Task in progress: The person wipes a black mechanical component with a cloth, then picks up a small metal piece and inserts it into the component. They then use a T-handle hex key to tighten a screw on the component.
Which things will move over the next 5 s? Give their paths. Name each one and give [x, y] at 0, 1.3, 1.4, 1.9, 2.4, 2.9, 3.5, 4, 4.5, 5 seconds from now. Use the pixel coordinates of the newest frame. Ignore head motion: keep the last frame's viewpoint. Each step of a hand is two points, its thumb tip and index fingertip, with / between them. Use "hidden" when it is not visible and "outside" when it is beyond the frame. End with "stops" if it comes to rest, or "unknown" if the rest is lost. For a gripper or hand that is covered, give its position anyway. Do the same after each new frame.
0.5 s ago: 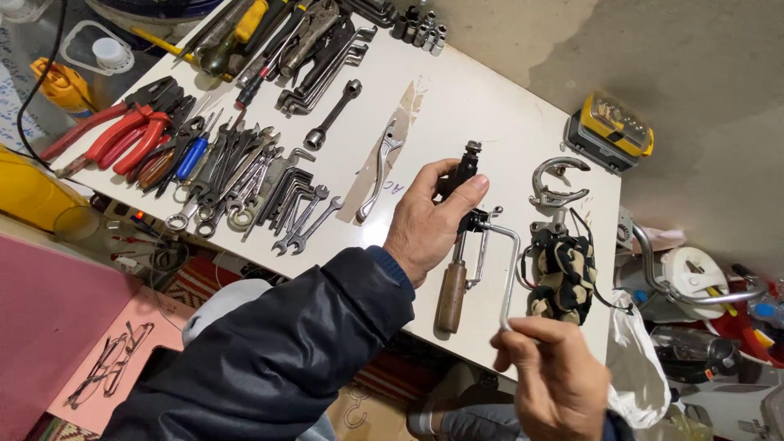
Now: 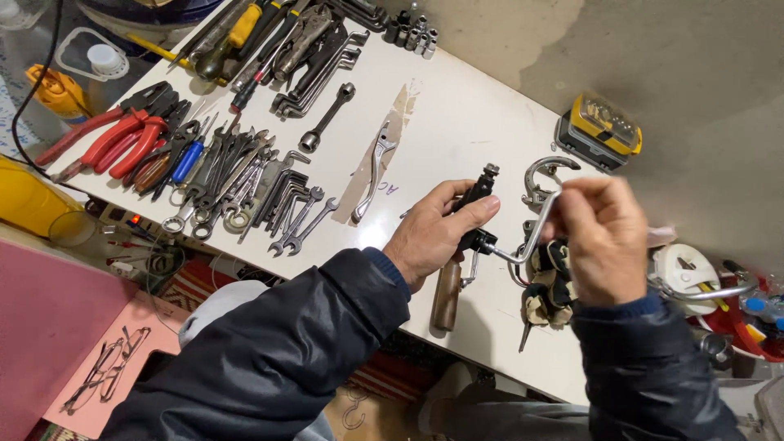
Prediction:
black mechanical component: [478, 208] [470, 198] [466, 193] [467, 202] [468, 199] [460, 197] [463, 195] [461, 197] [475, 219] [470, 219]
silver hex key: [530, 243] [515, 248] [505, 259] [524, 243] [509, 249] [507, 254] [500, 244] [507, 261] [512, 256] [506, 264]
left hand: [492, 201]/[487, 193] [486, 188]/[481, 183] [480, 183]/[472, 176] [482, 195]/[471, 186] [483, 188]/[474, 183] [476, 190]/[463, 183] [479, 182]/[472, 183] [478, 190]/[460, 181] [494, 211]/[479, 202] [492, 207]/[483, 215]
right hand: [562, 195]/[563, 194] [513, 268]/[509, 264] [492, 301]/[493, 293] [557, 238]/[573, 234] [497, 269]/[492, 268] [533, 284]/[547, 271] [492, 269]/[490, 267] [523, 297]/[537, 286] [543, 227]/[535, 218] [502, 259]/[509, 235]

